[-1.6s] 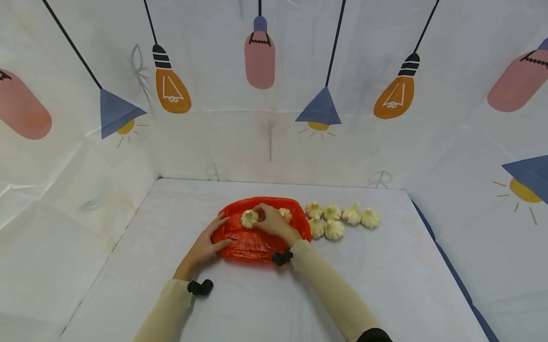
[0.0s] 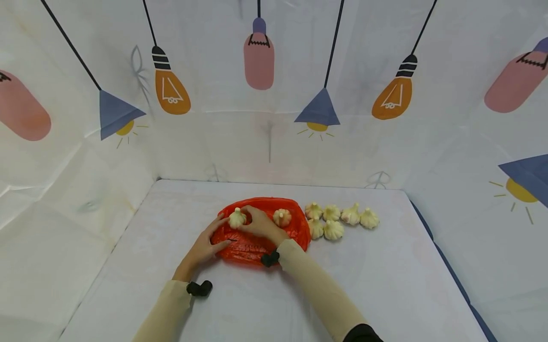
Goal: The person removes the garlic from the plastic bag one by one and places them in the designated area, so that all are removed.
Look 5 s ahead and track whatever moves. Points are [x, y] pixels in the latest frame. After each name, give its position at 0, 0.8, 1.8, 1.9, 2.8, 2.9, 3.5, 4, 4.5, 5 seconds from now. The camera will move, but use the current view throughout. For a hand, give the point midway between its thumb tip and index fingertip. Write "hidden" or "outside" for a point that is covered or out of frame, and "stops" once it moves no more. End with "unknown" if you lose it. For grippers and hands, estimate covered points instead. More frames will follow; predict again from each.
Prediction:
white garlic bulb: [237, 219] [240, 218] [256, 214] [259, 213] [315, 219] [319, 220] [348, 225] [356, 230] [356, 236] [352, 235]
right hand: [237, 221] [242, 222] [259, 217] [262, 216] [320, 223] [326, 222] [354, 230] [364, 233] [363, 238] [361, 238]

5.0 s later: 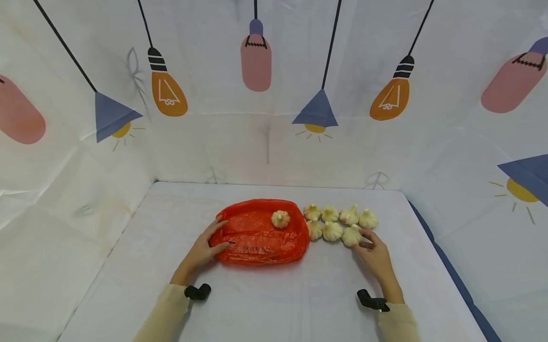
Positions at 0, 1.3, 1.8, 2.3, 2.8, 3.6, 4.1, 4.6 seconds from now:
right hand: [360, 239] [357, 238] [356, 237] [358, 237] [363, 229] [316, 202] [279, 209] [276, 216]

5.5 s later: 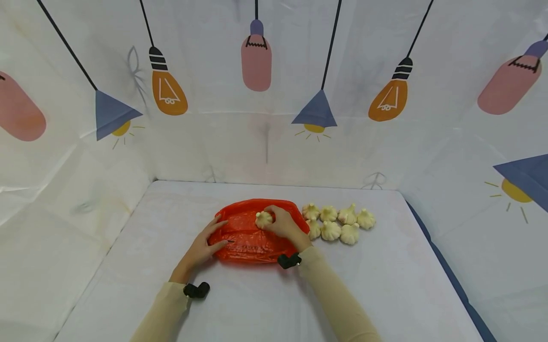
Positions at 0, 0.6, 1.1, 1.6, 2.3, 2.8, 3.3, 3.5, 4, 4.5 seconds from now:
white garlic bulb: [264, 220] [263, 219] [263, 214] [273, 206] [327, 206] [349, 212] [371, 222] [376, 226] [374, 234] [372, 237]
right hand: [263, 221] [262, 220] [262, 215] [273, 208] [331, 208] [355, 214] [377, 223] [381, 227] [381, 236] [378, 238]

